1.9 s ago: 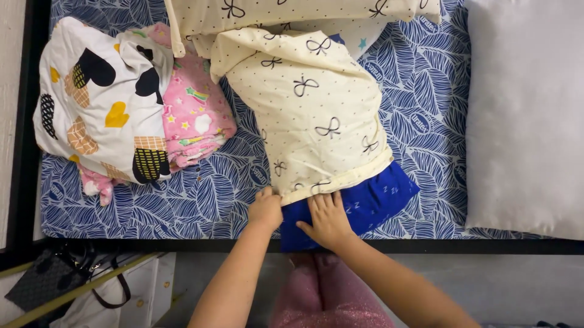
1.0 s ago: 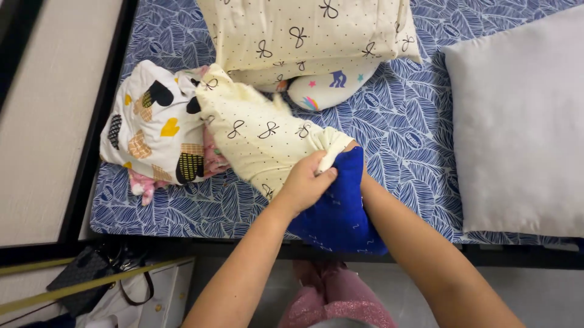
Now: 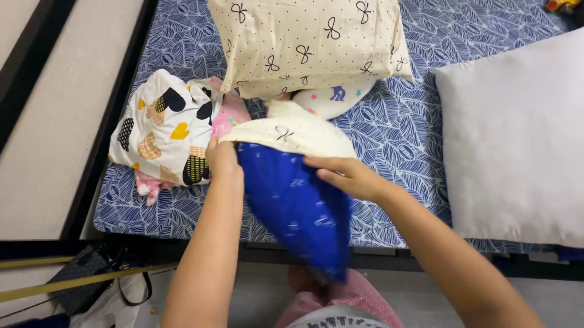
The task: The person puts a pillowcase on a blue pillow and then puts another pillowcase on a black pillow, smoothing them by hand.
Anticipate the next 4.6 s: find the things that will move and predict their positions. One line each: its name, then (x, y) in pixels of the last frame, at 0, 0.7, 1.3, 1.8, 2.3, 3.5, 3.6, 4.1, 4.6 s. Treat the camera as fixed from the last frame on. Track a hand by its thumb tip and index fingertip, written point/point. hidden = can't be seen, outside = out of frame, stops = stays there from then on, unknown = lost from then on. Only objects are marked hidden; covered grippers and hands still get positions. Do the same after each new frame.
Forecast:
blue pillow: (297, 200) (312, 166) (292, 125) (308, 107) (340, 84) (316, 67) (314, 61) (278, 60) (299, 100)
cream bow-print pillowcase: (292, 134) (300, 112) (320, 92) (341, 74) (347, 56) (320, 116) (322, 113) (296, 111) (308, 138)
left hand: (230, 136)/(228, 130) (276, 124)/(250, 111) (342, 122)/(341, 124) (377, 103)/(381, 96) (340, 131)/(347, 100) (300, 100)/(295, 80) (300, 101)/(302, 84) (240, 81)/(232, 76) (275, 144)/(262, 142)
right hand: (325, 172)/(316, 160) (348, 145)/(344, 150) (367, 123)/(360, 128) (413, 84)/(408, 90) (390, 100)/(397, 89) (344, 124)/(360, 102) (353, 113)/(365, 91) (341, 94)/(345, 105) (358, 135)/(362, 130)

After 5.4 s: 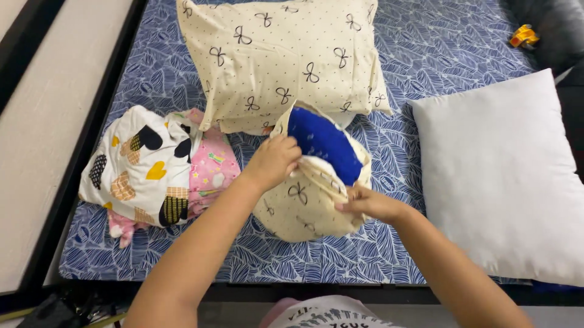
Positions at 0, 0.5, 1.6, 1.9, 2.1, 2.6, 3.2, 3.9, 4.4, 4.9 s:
blue pillow: (324, 144) (316, 169) (305, 186) (313, 174) (313, 163) (290, 147) (285, 154) (276, 156) hidden hidden
cream bow-print pillowcase: (306, 196) (311, 218) (305, 235) (320, 226) (325, 215) (304, 198) (305, 199) (305, 201) (292, 189) (317, 150)
left hand: (296, 161)/(297, 153) (275, 209)/(260, 194) (268, 208)/(264, 217) (273, 197)/(275, 198) (269, 179)/(278, 186) (286, 177)/(281, 157) (297, 186)/(304, 166) (301, 185)/(286, 161) (272, 156)/(270, 150) (227, 151)/(246, 145)
right hand: (337, 208)/(332, 208) (364, 229)/(364, 213) (376, 199)/(372, 208) (369, 185)/(365, 190) (386, 154)/(380, 159) (341, 153)/(339, 150) (358, 149)/(359, 147) (343, 160)/(342, 153) (361, 173)/(377, 165) (428, 163)/(413, 158)

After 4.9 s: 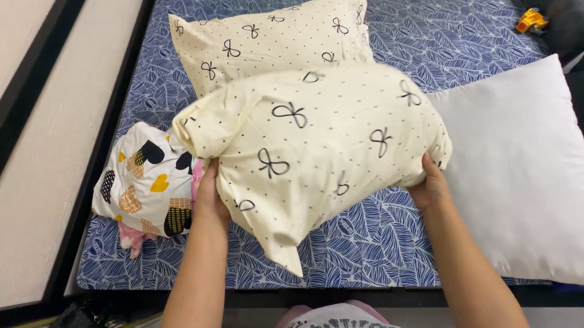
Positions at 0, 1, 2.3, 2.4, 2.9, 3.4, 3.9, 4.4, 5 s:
cream bow-print pillowcase: (310, 150) (304, 182) (303, 177) (301, 175) (300, 181) (305, 192) (303, 201) (285, 179) (295, 161)
left hand: (218, 156)/(238, 149) (302, 197)/(294, 178) (293, 179)/(285, 160) (294, 184)/(286, 164) (282, 190)/(275, 171) (256, 198)/(233, 191) (237, 202)/(229, 205) (199, 193)/(188, 195) (205, 171)/(199, 171)
right hand: (426, 157)/(412, 152) (314, 182)/(313, 175) (304, 157)/(309, 139) (306, 170)/(308, 152) (317, 171)/(321, 154) (354, 176)/(371, 171) (370, 186)/(360, 201) (363, 158)/(350, 168) (387, 157)/(384, 148)

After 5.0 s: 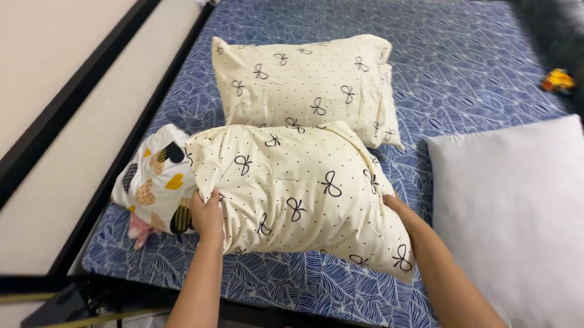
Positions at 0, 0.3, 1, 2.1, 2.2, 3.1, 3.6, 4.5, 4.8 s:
cream bow-print pillowcase: (297, 191) (340, 191) (572, 280) outside outside hidden hidden hidden hidden
left hand: (215, 190)/(210, 189) (259, 166)/(254, 160) (438, 177)/(436, 166) outside outside unknown
right hand: (382, 199)/(382, 191) (429, 222)/(424, 214) outside outside outside unknown

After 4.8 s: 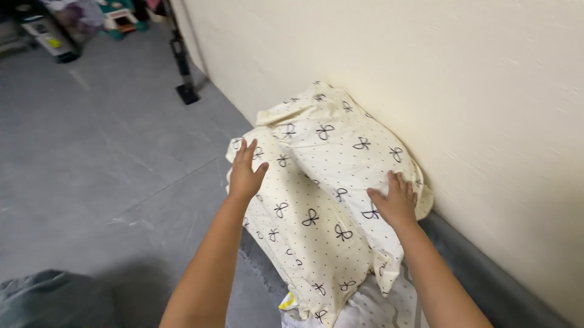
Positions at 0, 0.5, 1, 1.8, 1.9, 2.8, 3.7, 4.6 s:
cream bow-print pillowcase: (347, 159) (321, 168) stops
left hand: (268, 165)/(256, 140) (55, 304)/(68, 304) outside unknown
right hand: (369, 191)/(392, 173) (253, 207)/(253, 209) outside unknown

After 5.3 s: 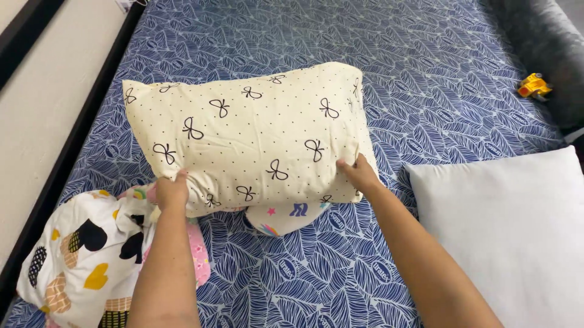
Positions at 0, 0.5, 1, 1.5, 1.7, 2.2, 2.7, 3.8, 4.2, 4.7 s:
cream bow-print pillow: (248, 137) (267, 158) (305, 195) (454, 261) (565, 319) outside outside hidden hidden hidden
left hand: (192, 171)/(175, 181) (165, 165)/(160, 156) (176, 212)/(171, 188) (343, 258)/(341, 227) (465, 311)/(463, 272) outside unknown
right hand: (340, 163)/(352, 161) (385, 156)/(384, 144) (481, 223)/(474, 207) outside outside outside unknown

